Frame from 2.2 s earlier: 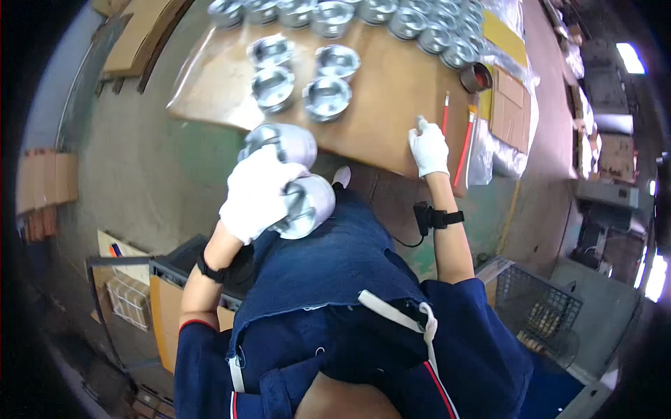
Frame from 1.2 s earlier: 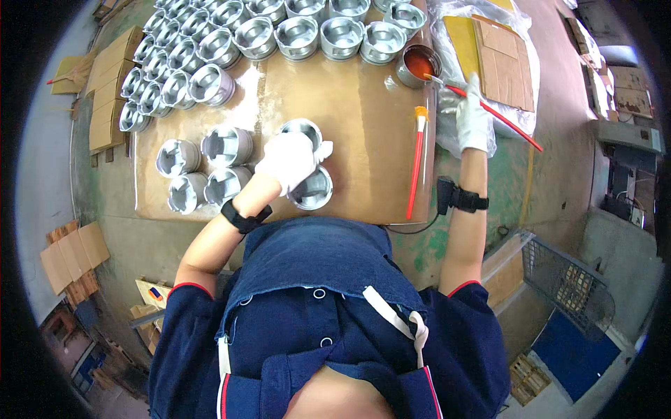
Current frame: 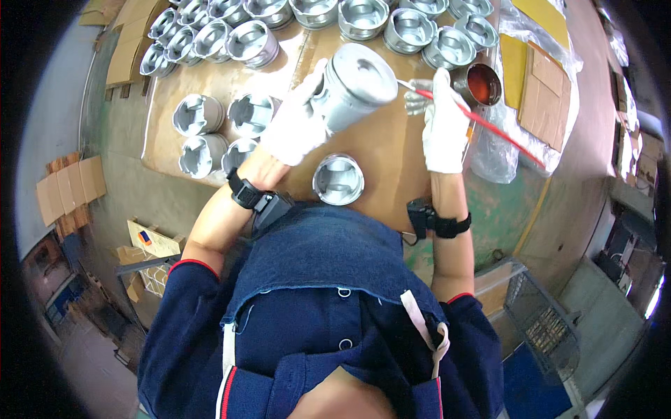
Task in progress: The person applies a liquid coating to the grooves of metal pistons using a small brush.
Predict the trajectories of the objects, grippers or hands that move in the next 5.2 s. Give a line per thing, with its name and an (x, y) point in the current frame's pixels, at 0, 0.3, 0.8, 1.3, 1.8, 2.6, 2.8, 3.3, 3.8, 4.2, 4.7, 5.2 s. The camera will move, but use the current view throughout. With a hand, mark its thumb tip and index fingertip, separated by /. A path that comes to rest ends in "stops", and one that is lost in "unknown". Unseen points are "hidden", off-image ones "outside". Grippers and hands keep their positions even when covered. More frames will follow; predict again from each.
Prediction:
small red-handled brush: (474, 117) (478, 125) (465, 143) (517, 138) (495, 155) (482, 140) (444, 183) (492, 152) (518, 143) (497, 164) (475, 152) (466, 191)
metal piston: (354, 86) (353, 110) (303, 43) (295, 38) stops
metal piston: (338, 179) (338, 179) (338, 179) (340, 176) (358, 98) (366, 119) (356, 108) (344, 50) stops
metal piston: (241, 156) (241, 156) (241, 156) (241, 156) (241, 156) (241, 156) (241, 156) (241, 156) (252, 158) (340, 113) (361, 103) (383, 125)
left hand: (317, 72)/(340, 72) (354, 115)/(342, 107) (318, 49)/(307, 44) (360, 202)/(327, 207) (328, 77)/(351, 83) (372, 121)/(356, 123) (365, 97)/(359, 107) (364, 93)/(365, 68) (266, 182)/(250, 167) (313, 106)/(328, 107) (339, 100)/(352, 86) (394, 123)/(381, 126)
right hand: (441, 70)/(413, 83) (403, 84)/(393, 109) (409, 102)/(401, 123) (506, 102)/(488, 100) (484, 107)/(453, 106) (423, 95)/(408, 124) (384, 125)/(384, 147) (457, 104)/(434, 117) (507, 104)/(490, 100) (484, 109)/(453, 110) (452, 101)/(419, 112) (404, 139)/(404, 161)

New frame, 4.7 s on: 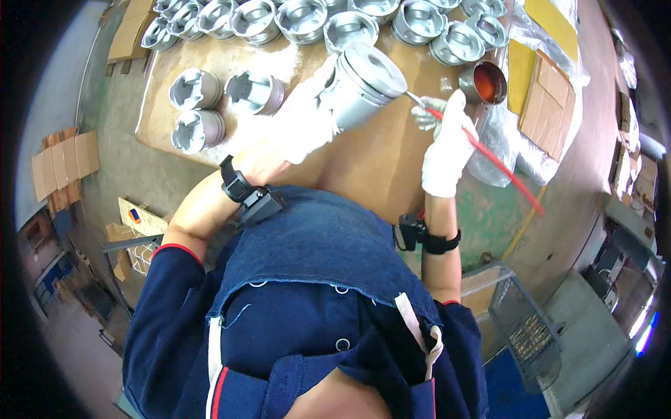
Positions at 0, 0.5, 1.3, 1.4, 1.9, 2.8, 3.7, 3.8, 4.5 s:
small red-handled brush: (478, 146) (461, 185) (461, 187) (460, 163) (522, 102) (485, 168) (489, 202) (494, 202) (520, 140)
wide red-handled brush: (444, 185) (444, 185) (458, 154) (446, 128) (354, 29) stops
metal piston: (364, 86) (385, 111) (401, 56) stops
metal piston: (255, 92) (255, 92) (255, 92) (255, 92) (264, 97) (390, 82) (434, 101) (436, 96) (444, 78)
left hand: (340, 81)/(356, 69) (396, 110)/(382, 112) (357, 94)/(361, 79) (303, 91)/(317, 72) (262, 118)/(256, 97) (377, 83)/(388, 78) (436, 117)/(430, 108) (436, 114)/(430, 107) (222, 79)/(210, 74)
right hand: (458, 93)/(422, 102) (405, 127)/(402, 150) (457, 142)/(464, 152) (447, 110)/(456, 118) (506, 59)/(477, 53) (476, 109)/(437, 108) (459, 143)/(438, 159) (471, 145)/(446, 159) (510, 103)/(494, 99)

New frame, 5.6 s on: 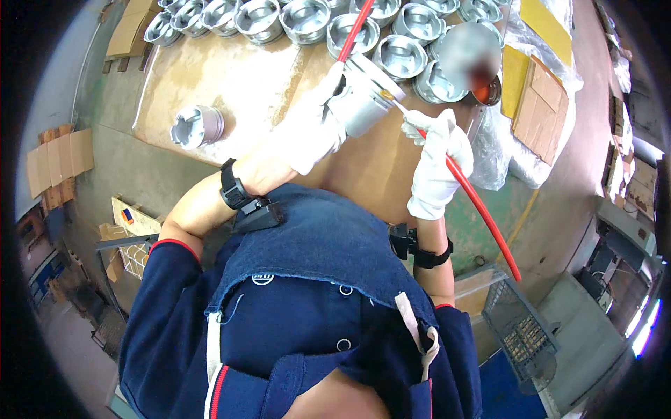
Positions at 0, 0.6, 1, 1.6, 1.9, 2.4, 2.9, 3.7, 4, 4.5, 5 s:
small red-handled brush: (461, 178) (486, 180) (502, 232) (528, 150) (523, 140) (519, 183) (463, 195) (463, 228) (480, 237) (458, 109) hidden
metal piston: (365, 96) (388, 128) (436, 124) (465, 124) (465, 124) (465, 124) (465, 124) (465, 124) (465, 124) hidden hidden
metal piston: (197, 127) (197, 127) (197, 127) (197, 127) (199, 124) (293, 101) (363, 111) (397, 130) (425, 116) stops
left hand: (345, 91)/(357, 78) (400, 132)/(386, 131) (442, 139)/(430, 129) (338, 119)/(343, 107) (212, 132)/(196, 118) (273, 108)/(276, 91) (348, 115)/(359, 109) (408, 138)/(398, 135) (423, 131)/(422, 125) (300, 141)/(299, 129) (252, 215)/(249, 212)
right hand: (449, 122)/(421, 128) (437, 125)/(422, 145) (499, 180)/(472, 183) (518, 114)/(504, 109) (513, 105)/(498, 102) (521, 136)/(490, 123) (449, 137)/(423, 136) (444, 171)/(420, 182) (474, 187)/(446, 189) (462, 79)/(465, 71) (409, 75)/(411, 57)

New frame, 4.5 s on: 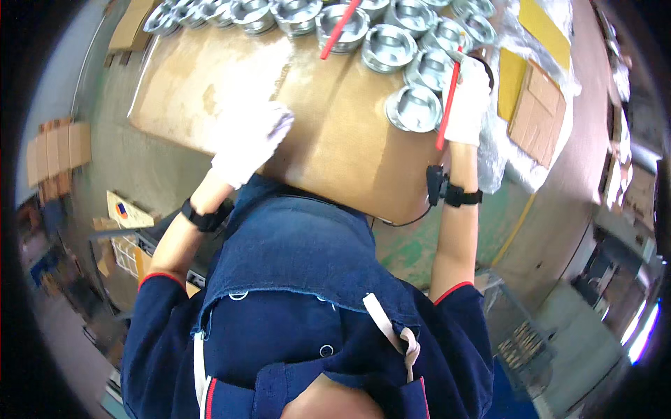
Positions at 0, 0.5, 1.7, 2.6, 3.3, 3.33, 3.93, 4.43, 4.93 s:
cardboard sheet with yellow taped edges: hidden (167, 323) (179, 319) (200, 335) (274, 333) (275, 331) (272, 328) (274, 347) (334, 386)
plain cardboard sheet: hidden (238, 365) (238, 365) (238, 365) (259, 340) (260, 338) (261, 345) (271, 369) (356, 364)
left hand: (287, 127)/(287, 116) (238, 204)/(236, 201) (223, 304)/(222, 295) (236, 352)/(240, 345) (327, 341)/(335, 336) (327, 338)/(338, 333) (312, 359)/(314, 350) (319, 375)/(325, 367) (412, 372)/(412, 368)
right hand: (453, 69)/(456, 62) (396, 60)/(399, 43) (148, 260)/(146, 257) (151, 295)/(156, 283) (227, 316)/(220, 299) (227, 312)/(218, 295) (225, 327)/(223, 312) (213, 343)/(213, 332) (261, 393)/(262, 386)

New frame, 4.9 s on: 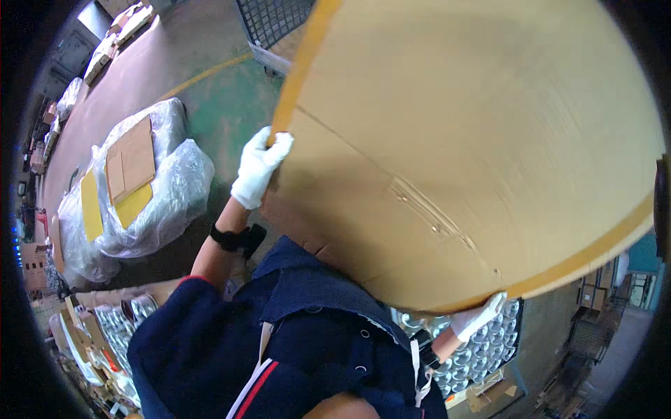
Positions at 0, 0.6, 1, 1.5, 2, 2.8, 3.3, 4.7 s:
cardboard sheet with yellow taped edges: (461, 157) (255, 96) (277, 78) (318, 60) (323, 47) stops
plain cardboard sheet: (385, 178) (254, 84) (280, 57) (306, 30) (276, 56) hidden hidden hidden
metal piston: hidden hidden hidden hidden hidden (423, 211) (423, 211) (435, 261)
metal piston: hidden hidden hidden hidden hidden (389, 208) (394, 220) (402, 264)
metal piston: hidden hidden hidden hidden hidden (430, 252) (430, 252) (369, 383)
metal piston: hidden hidden hidden hidden hidden (405, 259) (405, 259) (366, 356)
left hand: (289, 136)/(289, 137) (158, 127)/(161, 127) (205, 60)/(202, 70) (257, 12)/(252, 25) (248, 69)/(242, 75) (311, 108)/(312, 105) (394, 218)/(401, 223) (418, 257)/(427, 262)
right hand: (500, 294)/(497, 285) (335, 60)/(338, 66) (337, 47)/(343, 61) (356, 31)/(360, 43) (321, 69)/(327, 78) (291, 160)/(292, 167) (310, 249)/(310, 252) (364, 361)/(377, 365)

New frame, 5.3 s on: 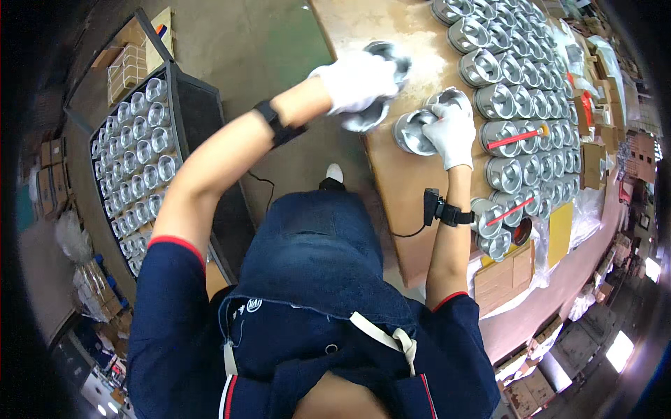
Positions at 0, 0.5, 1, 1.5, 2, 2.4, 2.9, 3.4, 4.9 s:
small red-handled brush: (511, 212) (511, 212) (511, 212) (511, 212) (511, 212) (511, 212) (511, 212) (511, 211) (501, 304)
metal piston: (386, 65) (421, 61) stops
metal piston: (364, 110) (393, 85) stops
metal piston: hidden hidden (184, 256) (192, 255) (172, 278) (191, 188) (301, 52) (391, 1) (463, 45)
metal piston: (201, 253) (201, 253) (201, 253) (209, 249) (189, 275) (219, 217) (292, 106) (366, 31) (438, 61)
metal piston: hidden hidden (176, 231) (184, 224) (157, 216) (353, 175) (451, 168) (444, 166) (439, 152)
metal piston: (190, 226) (190, 226) (190, 226) (205, 217) (176, 248) (311, 220) (421, 194) (426, 185) (426, 185)
left hand: (384, 92)/(386, 90) (356, 87)/(355, 72) (200, 259)/(191, 262) (205, 248)/(202, 246) (186, 274)/(181, 277) (205, 201)/(198, 191) (287, 79)/(294, 62) (368, 15)/(381, 10) (479, 182)/(466, 165)
right hand: (428, 124)/(429, 111) (358, 102)/(350, 87) (187, 225)/(185, 226) (196, 225)/(191, 219) (176, 230)/(166, 226) (339, 207)/(336, 186) (432, 182)/(426, 170) (512, 212)/(515, 204) (519, 299)/(511, 284)

